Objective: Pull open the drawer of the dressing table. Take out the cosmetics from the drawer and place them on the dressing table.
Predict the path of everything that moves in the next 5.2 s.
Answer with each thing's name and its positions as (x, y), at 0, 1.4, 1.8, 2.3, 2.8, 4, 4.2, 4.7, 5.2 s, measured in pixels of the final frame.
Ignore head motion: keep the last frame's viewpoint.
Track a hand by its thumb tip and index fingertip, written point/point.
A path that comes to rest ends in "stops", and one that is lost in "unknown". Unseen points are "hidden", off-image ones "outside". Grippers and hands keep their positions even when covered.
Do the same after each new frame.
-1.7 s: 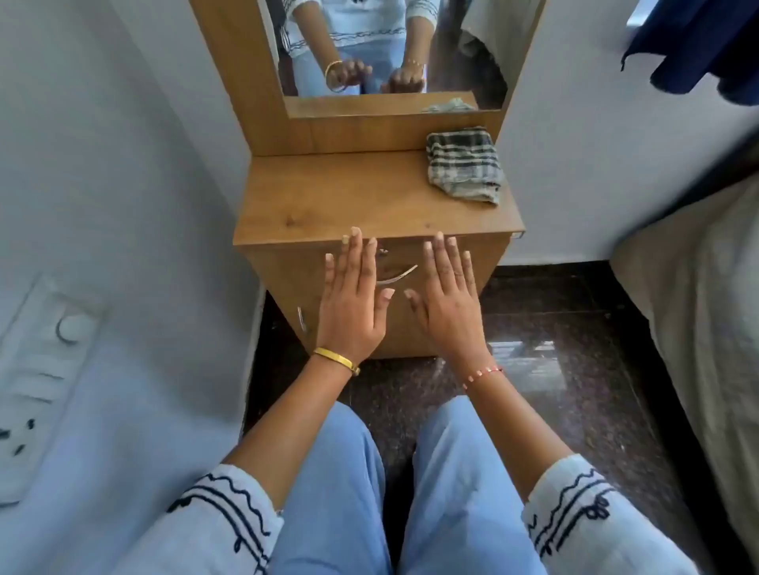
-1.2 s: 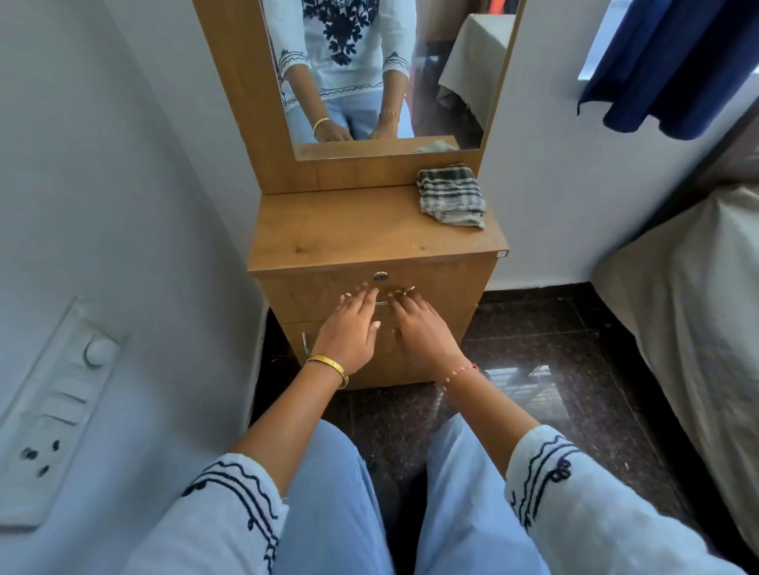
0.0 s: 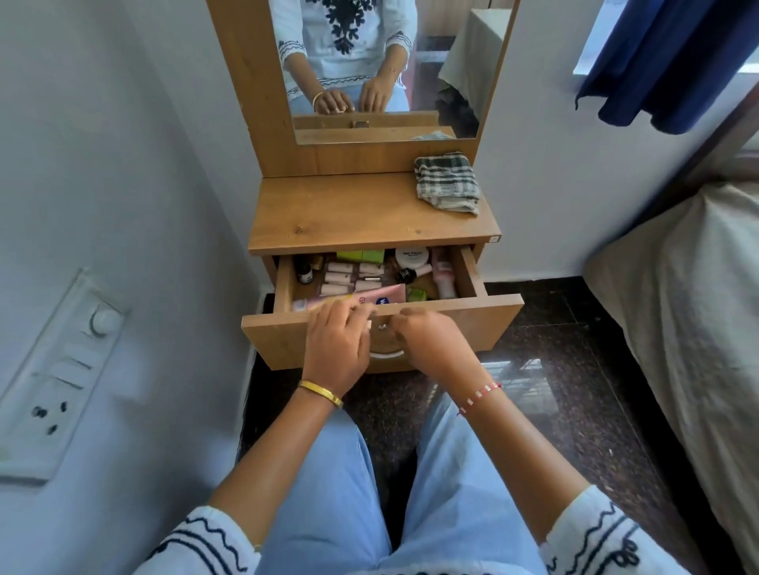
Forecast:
wooden drawer with metal handle: (382, 311) (387, 346) stops
clear case of pink press-on nails: (353, 280) (353, 280) (359, 326) (354, 326) (359, 316) (346, 238) (347, 216) (357, 191) (363, 189)
left hand: (364, 319)/(367, 308) (342, 307)/(348, 331) (330, 315)/(332, 317) (327, 319)/(322, 317) (323, 305)/(316, 296) (320, 246)/(305, 220) (338, 234)/(323, 202) (348, 210)/(328, 179) (350, 201)/(335, 183)
right hand: (401, 331)/(391, 324) (388, 313)/(400, 323) (384, 313)/(398, 311) (374, 319)/(391, 318) (379, 310)/(390, 315) (378, 236)/(385, 223) (379, 211)/(386, 207) (386, 186)/(392, 191) (393, 191)/(395, 198)

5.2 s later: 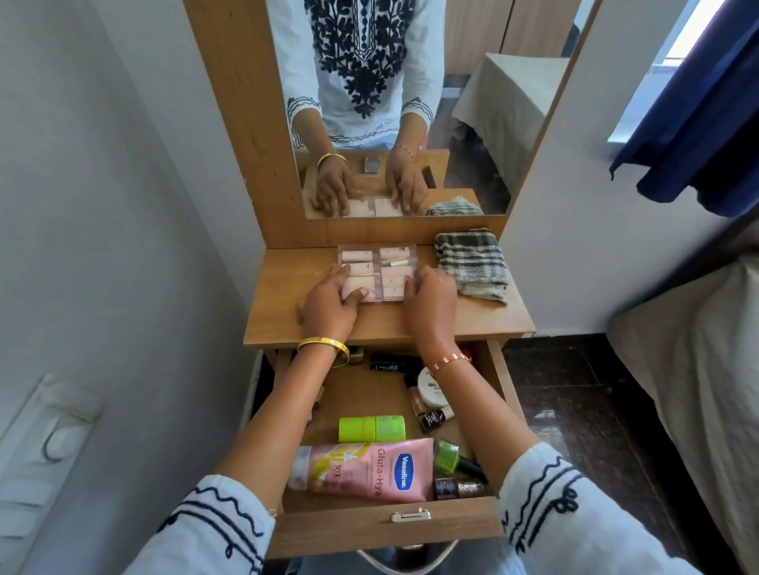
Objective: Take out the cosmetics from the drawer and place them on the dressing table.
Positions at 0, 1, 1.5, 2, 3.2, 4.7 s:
clear case of pink press-on nails: (378, 273) (395, 273) stops
lime green cylindrical stick: (372, 429) (372, 429) (370, 438) (383, 416) (270, 309) (288, 268)
pink Vaseline lotion tube: (364, 469) (364, 469) (364, 469) (364, 469) (366, 374) (322, 287)
left hand: (362, 285)/(346, 261) (349, 308)/(353, 294) (351, 390)/(364, 385) (366, 393)/(366, 392) (280, 296)/(282, 291) (273, 265)/(269, 258)
right hand: (412, 276)/(413, 281) (410, 329)/(402, 318) (379, 438)/(382, 409) (388, 415)/(385, 412) (392, 384)/(387, 354) (327, 294)/(339, 273)

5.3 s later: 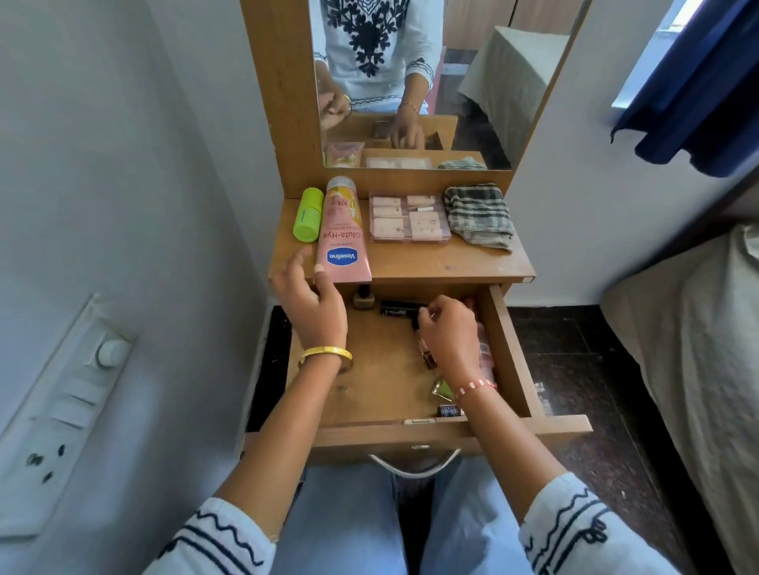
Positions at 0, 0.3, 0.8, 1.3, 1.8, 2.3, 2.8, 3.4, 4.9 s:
round white jar: (441, 326) (438, 325) (437, 330) (411, 334) (381, 339) (381, 342) (399, 303) (387, 211) (388, 203)
slim pink bottle with pale cap: (484, 353) (484, 353) (482, 345) (480, 336) (478, 328) (448, 337) (447, 311) (427, 202) (434, 201)
left hand: (317, 263)/(305, 248) (368, 307)/(378, 300) (385, 325)/(392, 323) (393, 331)/(389, 329) (377, 336)/(369, 330) (376, 338)/(366, 328) (393, 296)/(388, 283) (386, 200)/(375, 202) (398, 210)/(404, 192)
right hand: (424, 306)/(425, 313) (430, 338)/(436, 319) (428, 334)/(437, 321) (403, 324)/(412, 312) (454, 345)/(452, 334) (452, 334)/(453, 336) (435, 311)/(437, 290) (422, 205)/(432, 196) (442, 226)/(438, 220)

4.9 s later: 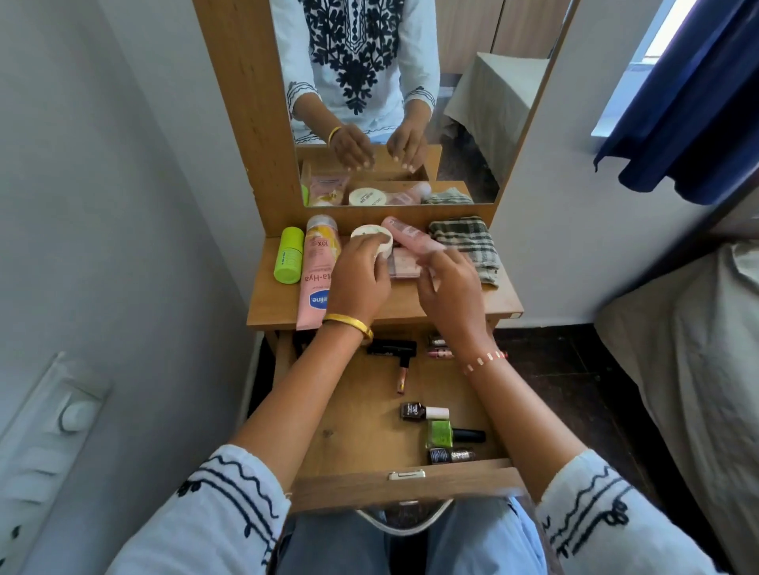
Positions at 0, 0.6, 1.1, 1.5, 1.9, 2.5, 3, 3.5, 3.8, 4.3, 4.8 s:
dark nail polish with pale pink cap: (423, 411) (415, 411) (410, 390) (400, 383) (389, 383) (386, 362) (372, 260) (386, 244) stops
green nail polish with black cap: (449, 434) (449, 434) (449, 434) (443, 435) (417, 424) (416, 381) (409, 256) (406, 249) stops
left hand: (378, 252)/(384, 232) (394, 374)/(405, 369) (407, 404)/(412, 378) (402, 400)/(400, 375) (396, 398)/(388, 383) (391, 379)/(380, 348) (377, 276)/(368, 248) (386, 258)/(378, 232) (383, 258)/(379, 236) (365, 276)/(368, 259) (378, 357)/(387, 353)
right hand: (424, 267)/(419, 260) (423, 411)/(425, 396) (413, 381)/(420, 384) (453, 439)/(447, 411) (428, 424)/(434, 411) (418, 379)/(418, 368) (409, 249)/(412, 235) (407, 241)/(408, 223) (408, 245)/(411, 223) (410, 304)/(414, 312) (409, 375)/(404, 370)

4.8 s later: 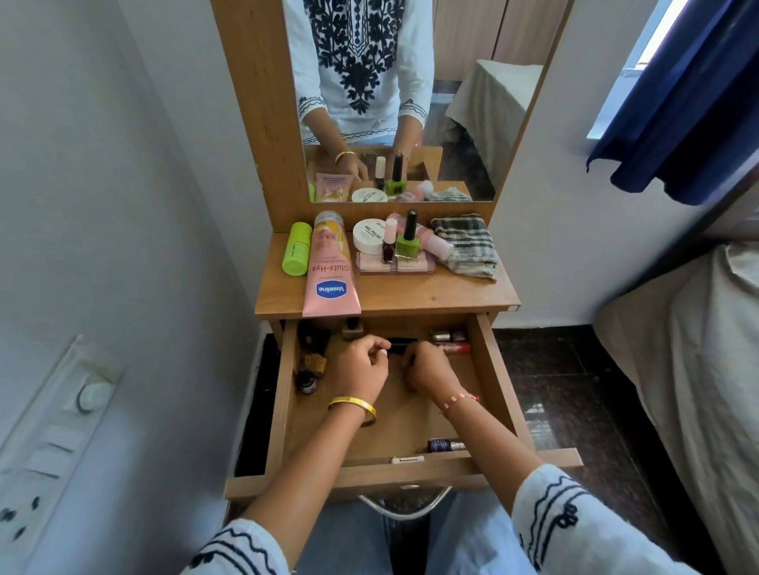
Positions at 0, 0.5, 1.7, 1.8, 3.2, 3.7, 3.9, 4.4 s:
peach makeup tube with black cap: (391, 371) (379, 374) (375, 382) (377, 384) (398, 291) stops
black makeup stick with white lettering: (400, 346) (392, 363) (378, 366) (381, 366) (410, 279) stops
left hand: (380, 347)/(389, 344) (383, 366)/(383, 359) (384, 365)/(375, 365) (387, 365)/(376, 363) (395, 274)/(389, 270) (392, 285)/(384, 278) (390, 285)/(385, 275) (395, 279)/(386, 263)
right hand: (410, 367)/(405, 362) (407, 352)/(397, 349) (435, 350)/(430, 345) (427, 351)/(425, 346) (423, 284)/(416, 262) (425, 283)/(425, 262) (425, 284)/(425, 262) (457, 295)/(455, 298)

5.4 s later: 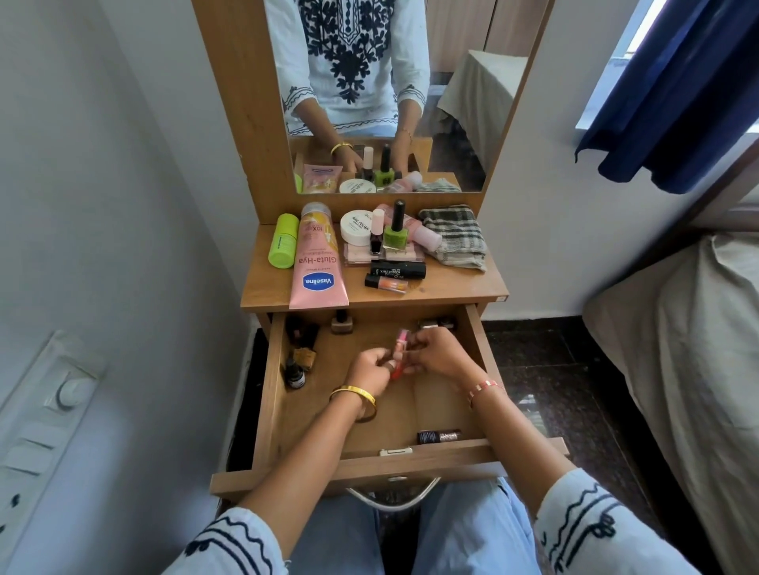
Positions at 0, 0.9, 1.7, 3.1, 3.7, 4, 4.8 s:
red and pink lip balm tube: (398, 353) (383, 340) (284, 277) (282, 286) stops
metallic silver lipstick: (436, 324) (404, 341) (349, 277) (353, 282) stops
dark nail polish with metallic cap: (439, 436) (439, 436) (439, 436) (439, 436) (434, 433) (401, 418) (289, 345)
left hand: (394, 361)/(403, 358) (384, 354)/(382, 347) (292, 282)/(280, 268) (280, 291)/(263, 277) (352, 350)/(358, 344) (362, 376)/(369, 377) (304, 350)/(285, 341)
right hand: (402, 357)/(399, 353) (406, 351)/(406, 336) (349, 284)/(357, 271) (364, 296)/(368, 297) (417, 427)/(416, 418) (399, 399)/(386, 398) (322, 372)/(312, 369)

